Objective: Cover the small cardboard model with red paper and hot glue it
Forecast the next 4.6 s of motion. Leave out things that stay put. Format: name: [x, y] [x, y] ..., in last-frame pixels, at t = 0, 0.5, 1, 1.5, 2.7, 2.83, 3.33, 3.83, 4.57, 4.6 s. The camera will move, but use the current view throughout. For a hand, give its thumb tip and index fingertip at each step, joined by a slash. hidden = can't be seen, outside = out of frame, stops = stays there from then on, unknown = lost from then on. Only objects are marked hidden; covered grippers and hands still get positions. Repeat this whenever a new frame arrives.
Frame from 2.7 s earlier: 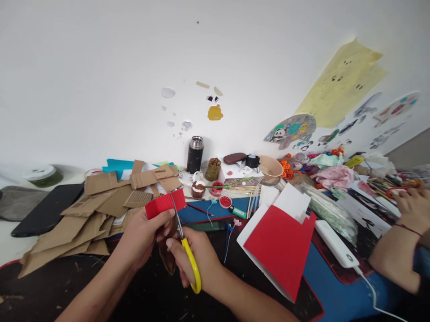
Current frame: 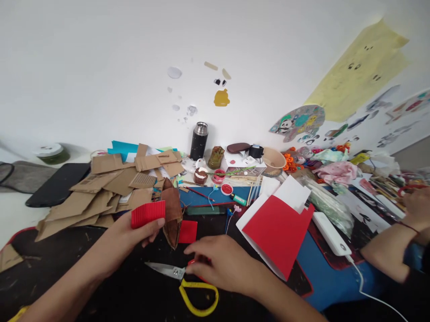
red corrugated paper strip: [148, 214] [171, 220] [172, 200] [186, 202] [175, 216] [174, 216] [174, 218] [174, 216] [177, 207] [177, 207]
small brown cardboard boat model: [171, 215] [171, 215] [171, 215] [172, 215] [174, 210] [174, 210] [173, 210] [176, 204] [179, 194] [178, 194]
left hand: [170, 219]/[154, 233] [190, 228]/[179, 234] [177, 204]/[165, 214] [171, 221]/[168, 188] [176, 221]/[173, 189] [176, 220]/[174, 188] [178, 230]/[172, 186] [179, 230]/[170, 186] [172, 214]/[165, 188] [172, 215]/[165, 188]
right hand: [182, 271]/[183, 261] [174, 219]/[182, 222] [176, 199]/[180, 201] [191, 200]/[194, 200] [175, 216]/[181, 216] [175, 216]/[181, 216] [174, 218]/[180, 217] [174, 218]/[181, 217] [177, 211]/[187, 212] [178, 210]/[187, 210]

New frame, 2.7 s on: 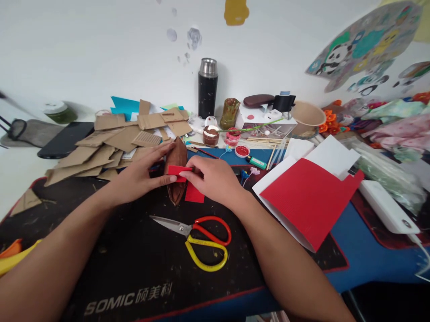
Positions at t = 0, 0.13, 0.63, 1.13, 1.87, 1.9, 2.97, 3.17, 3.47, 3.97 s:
red corrugated paper strip: [179, 173] [177, 172] [177, 175] [178, 174] [180, 163] [180, 163] [180, 169] [180, 168] [180, 168] [184, 167]
small brown cardboard boat model: [177, 166] [176, 166] [176, 167] [178, 159] [181, 149] [181, 148] [181, 154] stops
left hand: [178, 177]/[177, 145] [178, 176]/[177, 145] [182, 187]/[176, 142] [182, 186]/[173, 142] [173, 169]/[168, 144] [174, 170]/[168, 144] [179, 174]/[174, 149] [179, 174]/[175, 149] [181, 174]/[175, 150] [183, 174]/[177, 153]
right hand: [178, 173]/[185, 174] [177, 173]/[185, 174] [178, 174]/[185, 174] [178, 176]/[186, 175] [181, 167]/[192, 169] [181, 167]/[192, 168] [183, 167]/[193, 172] [182, 169]/[191, 173] [181, 168]/[191, 171] [183, 166]/[196, 168]

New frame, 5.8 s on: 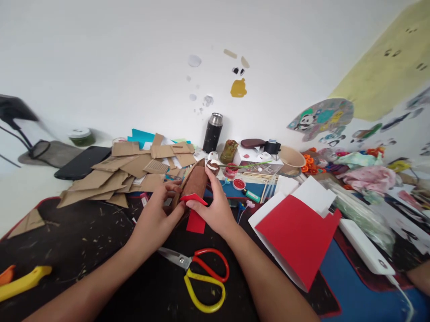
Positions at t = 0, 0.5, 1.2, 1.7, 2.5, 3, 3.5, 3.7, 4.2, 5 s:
red corrugated paper strip: [193, 199] [191, 199] [187, 194] [183, 191] [185, 195] [185, 196] [186, 197] [186, 197] [187, 198] [189, 194]
left hand: [186, 200]/[179, 195] [182, 197]/[175, 197] [183, 196]/[172, 191] [179, 192]/[170, 190] [177, 196]/[174, 193] [181, 198]/[175, 195] [181, 197]/[176, 195] [179, 196]/[175, 194] [179, 195]/[175, 193] [184, 197]/[176, 192]
right hand: [183, 202]/[203, 167] [182, 205]/[201, 167] [184, 202]/[196, 170] [184, 201]/[196, 171] [193, 194]/[189, 195] [194, 193]/[189, 195] [193, 195]/[196, 200] [192, 196]/[196, 201] [193, 196]/[196, 200] [193, 193]/[198, 192]

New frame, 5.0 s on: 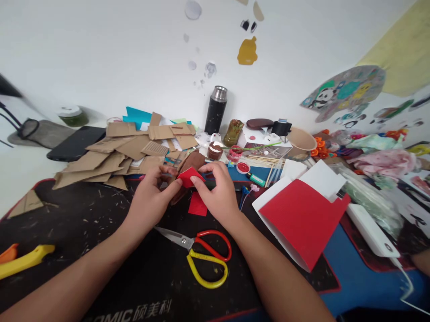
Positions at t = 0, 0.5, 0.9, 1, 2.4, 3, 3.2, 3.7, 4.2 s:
small brown cardboard boat model: [189, 167] [190, 168] [190, 171] [190, 170] [191, 184] [186, 182] stops
left hand: [184, 179]/[176, 175] [190, 180]/[176, 177] [196, 188]/[180, 176] [197, 186]/[182, 177] [187, 174]/[184, 164] [182, 170]/[180, 161] stops
right hand: [194, 175]/[199, 175] [194, 174]/[200, 175] [194, 176]/[198, 176] [194, 176]/[198, 176] [193, 174]/[196, 171] [197, 171]/[193, 168] [196, 172]/[192, 167] stops

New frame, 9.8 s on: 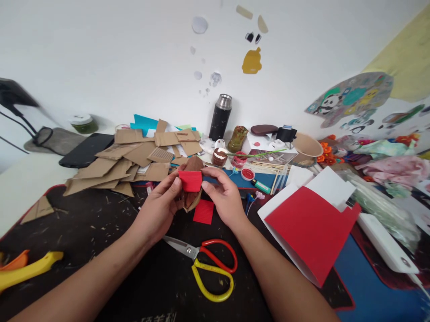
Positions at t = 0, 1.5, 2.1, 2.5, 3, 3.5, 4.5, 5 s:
red corrugated paper strip: [190, 181] [189, 179] [194, 176] [191, 173] [200, 183] [201, 185] [206, 189] [199, 182]
small brown cardboard boat model: [191, 186] [188, 171] [189, 171] [183, 175] [191, 181] [194, 183] [194, 188] [191, 178]
left hand: [185, 176]/[187, 168] [187, 181]/[184, 163] [191, 188]/[185, 164] [183, 184]/[182, 164] [188, 190]/[196, 173] [187, 192]/[203, 173] [186, 195]/[205, 186] [186, 191]/[199, 177]
right hand: [200, 182]/[199, 172] [194, 185]/[200, 176] [198, 180]/[204, 184] [203, 178]/[204, 183] [199, 179]/[207, 179] [199, 178]/[207, 183] [195, 187]/[200, 176] [194, 182]/[201, 171]

